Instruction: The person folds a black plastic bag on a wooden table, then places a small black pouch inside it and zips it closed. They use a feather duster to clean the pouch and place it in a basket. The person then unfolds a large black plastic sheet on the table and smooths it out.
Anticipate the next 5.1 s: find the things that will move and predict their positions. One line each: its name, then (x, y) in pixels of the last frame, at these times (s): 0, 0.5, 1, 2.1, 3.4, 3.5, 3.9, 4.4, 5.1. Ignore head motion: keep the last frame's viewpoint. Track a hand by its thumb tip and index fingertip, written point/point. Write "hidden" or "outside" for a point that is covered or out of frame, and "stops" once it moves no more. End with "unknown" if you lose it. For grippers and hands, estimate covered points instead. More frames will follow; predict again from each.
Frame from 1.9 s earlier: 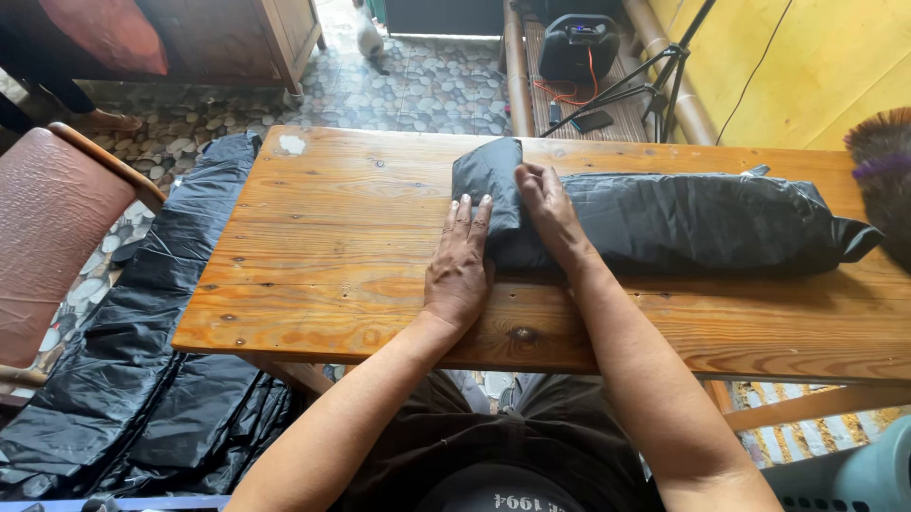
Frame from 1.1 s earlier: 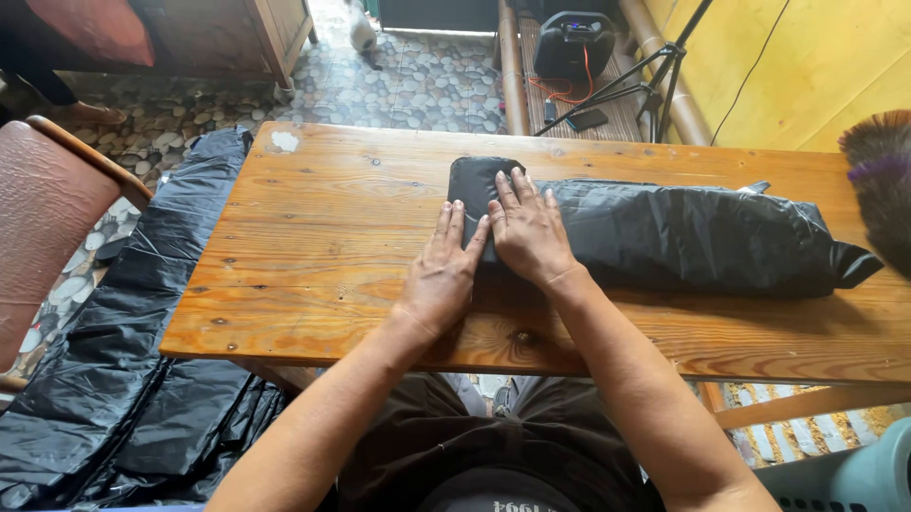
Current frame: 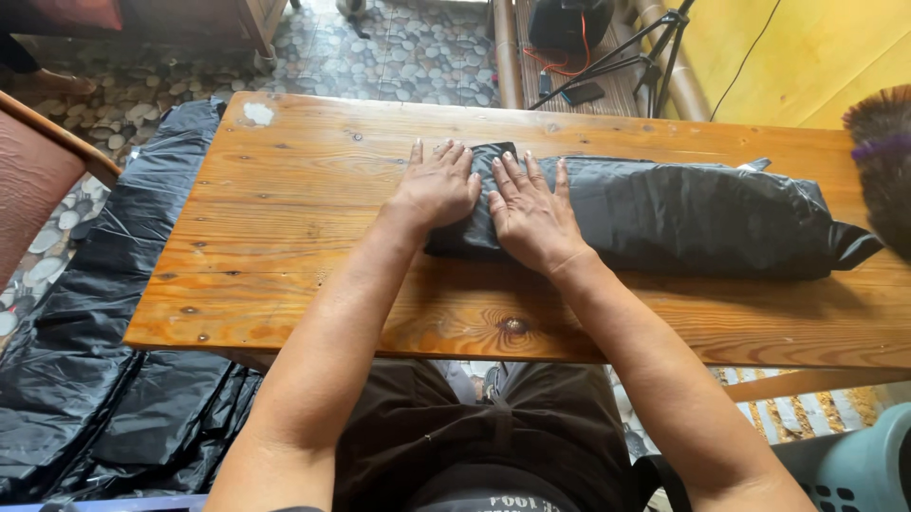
black folded plastic bag: (631, 215) (636, 217) (635, 213) (624, 215) (630, 210) (622, 212) (605, 214) (616, 211) (609, 211)
left hand: (482, 175)/(471, 153) (525, 139)/(513, 145) (522, 144)/(507, 156) (474, 144)/(469, 154) (503, 189)/(509, 169) (503, 190)/(508, 169) stops
right hand: (488, 194)/(494, 164) (489, 200)/(513, 180) (484, 198)/(498, 178) (487, 198)/(494, 181) (539, 199)/(532, 174) (570, 199)/(571, 173) (669, 190)/(682, 171) (746, 190)/(734, 172) (706, 175)/(734, 170)

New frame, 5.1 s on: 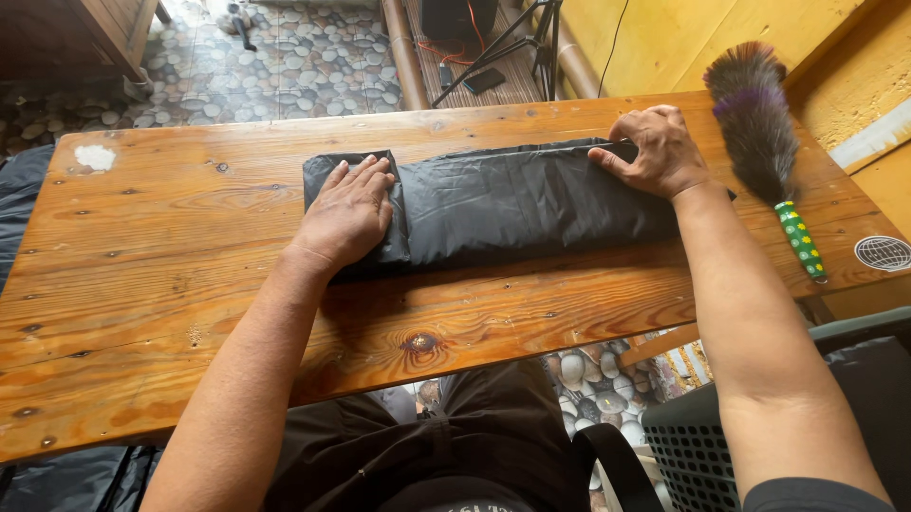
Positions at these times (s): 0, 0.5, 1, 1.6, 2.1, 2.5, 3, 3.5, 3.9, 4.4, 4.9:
left hand: (387, 199)/(391, 183) (387, 198)/(391, 182) (389, 198)/(393, 182) (391, 204)/(393, 180) (391, 197)/(395, 180) (388, 195)/(395, 176) (393, 192)/(397, 171) (395, 200)/(396, 177) (397, 200)/(390, 174) (366, 183)/(367, 157) (366, 186)/(368, 165)
right hand: (590, 154)/(615, 144) (588, 150)/(620, 152) (599, 140)/(626, 156) (618, 131)/(635, 129) (422, 228)/(423, 179) (399, 273)/(409, 235) (404, 267)/(418, 258) (384, 281)/(383, 243) (394, 279)/(387, 244) (391, 260)/(392, 250) (373, 201)/(363, 174)

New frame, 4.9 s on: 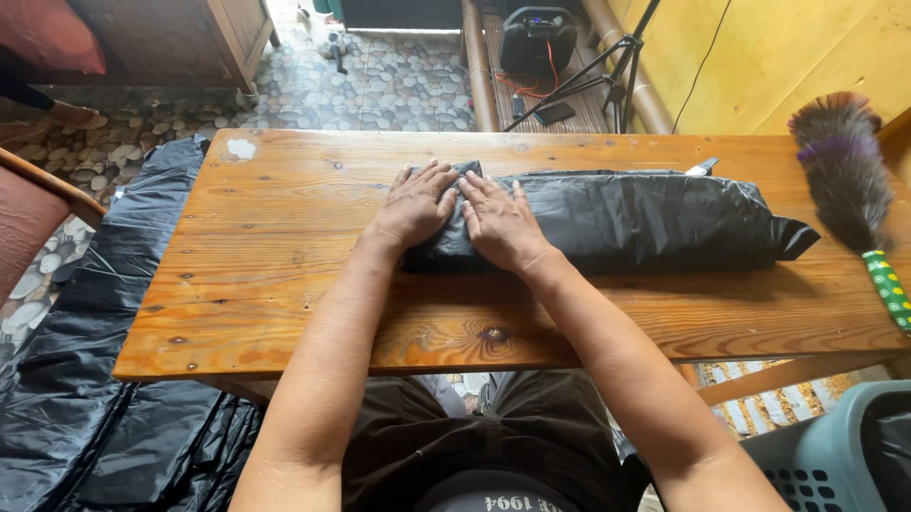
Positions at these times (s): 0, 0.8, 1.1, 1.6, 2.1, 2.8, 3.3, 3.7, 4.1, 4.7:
black folded plastic bag: (595, 219) (588, 222) (584, 222) (589, 224) (591, 222) (586, 220) (592, 216) (598, 207) (581, 196) (511, 210)
left hand: (455, 193)/(457, 176) (475, 214)/(469, 192) (486, 223)/(476, 190) (510, 213)/(485, 190) (509, 210)/(488, 184) (508, 209)/(484, 185) (508, 208)/(485, 186) (505, 207)/(485, 184) (503, 210)/(487, 181) (490, 205)/(483, 187)
right hand: (464, 205)/(457, 182) (548, 211)/(547, 186) (630, 199)/(638, 182) (637, 195)/(639, 181) (726, 218)/(741, 228) (720, 247)/(706, 251) (637, 218)/(647, 216) (629, 227)/(653, 235) (617, 231)/(628, 203) (543, 255)/(523, 187)

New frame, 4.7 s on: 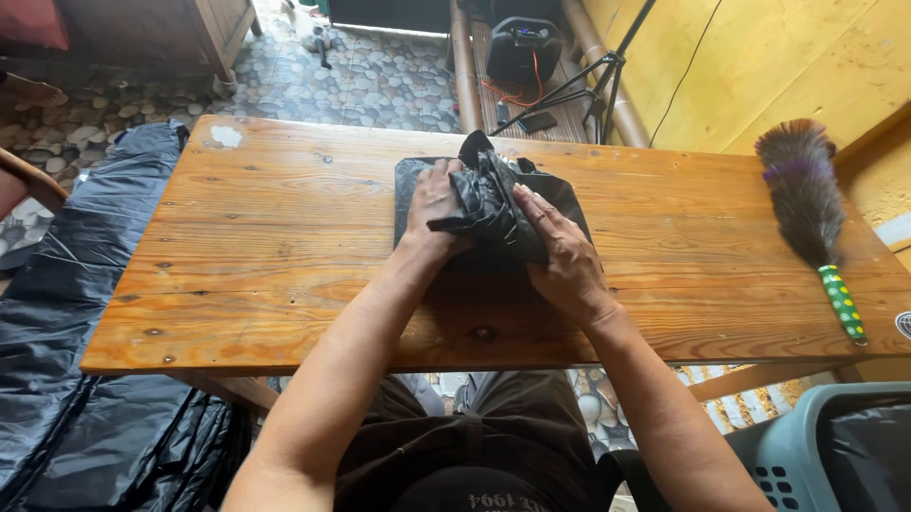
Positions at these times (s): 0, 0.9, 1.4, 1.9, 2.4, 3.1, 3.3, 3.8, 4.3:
black folded plastic bag: (501, 213) (478, 215) (479, 210) (482, 205) (484, 205) (482, 205) (483, 206) stops
left hand: (479, 207)/(473, 189) (408, 211)/(385, 157) (413, 211)/(391, 164) (433, 224)/(409, 173) (460, 246)/(446, 185) (467, 252)/(452, 189) (468, 257)/(455, 192) (487, 259)/(462, 205) (459, 205)/(449, 199)
right hand: (531, 258)/(516, 191) (516, 244)/(484, 193) (447, 262)/(444, 205) (436, 245)/(431, 217) (458, 258)/(464, 186) (463, 250)/(458, 211) (464, 253)/(460, 215) (486, 225)/(477, 190) (464, 236)/(457, 204)

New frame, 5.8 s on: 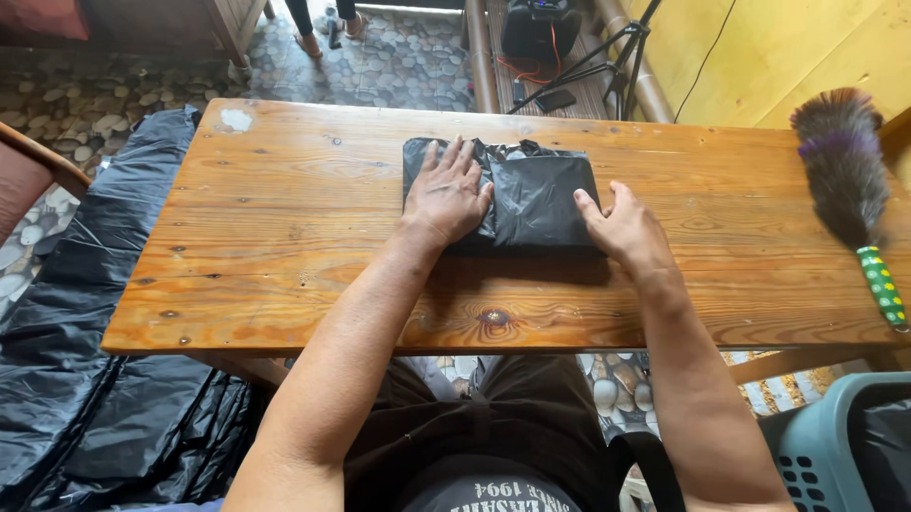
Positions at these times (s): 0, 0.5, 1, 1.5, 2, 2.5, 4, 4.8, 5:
black folded plastic bag: (501, 196) (510, 184) (477, 182) (451, 186) (453, 187) (447, 186) (502, 168) stops
left hand: (495, 184)/(477, 165) (494, 187)/(471, 162) (476, 191)/(466, 178) (439, 100)/(433, 136) (454, 151)/(409, 125) (438, 136)/(398, 153) (435, 150)/(439, 170) (457, 159)/(430, 176) (465, 163)/(434, 174)
right hand: (578, 194)/(613, 185) (561, 193)/(566, 193) (482, 231)/(511, 153) (481, 245)/(454, 179) (485, 241)/(453, 185) (442, 265)/(449, 192) (503, 165)/(518, 175) (530, 168)/(557, 99) (528, 184)/(555, 112)

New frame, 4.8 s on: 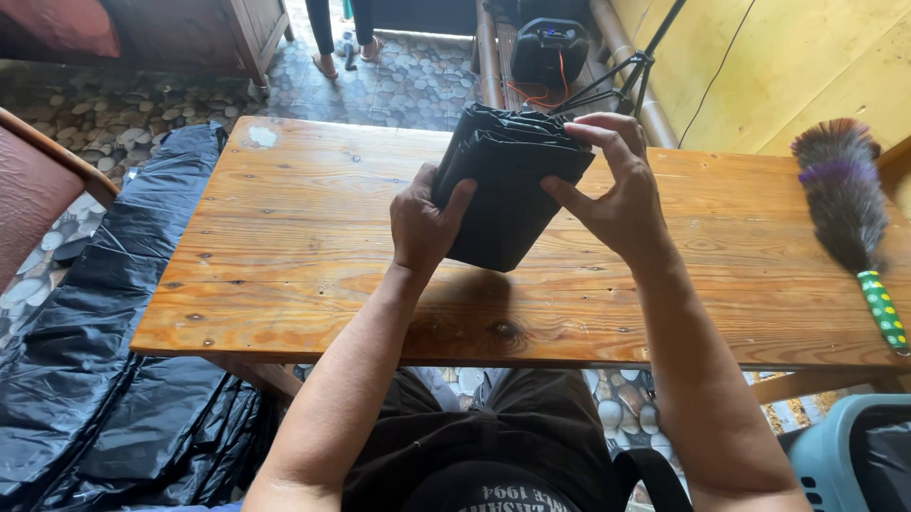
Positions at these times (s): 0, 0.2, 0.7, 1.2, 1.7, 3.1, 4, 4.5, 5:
black folded plastic bag: (508, 185) (510, 189) (514, 198) (513, 199) (513, 242) (482, 256) (479, 236) (487, 245) (532, 233)
left hand: (473, 178)/(446, 193) (480, 181)/(450, 191) (487, 191)/(460, 188) (487, 188)/(461, 191) (504, 191)/(472, 216) (470, 216)/(463, 209) (467, 207)/(444, 180) (482, 214)/(457, 168) (507, 305)/(470, 236)
right hand: (542, 188)/(568, 125) (540, 202)/(566, 137) (552, 203)/(576, 164) (546, 200)/(561, 176) (533, 162)/(540, 182) (482, 194)/(492, 212) (516, 185)/(508, 184) (471, 192)/(469, 174) (560, 170)/(541, 184)

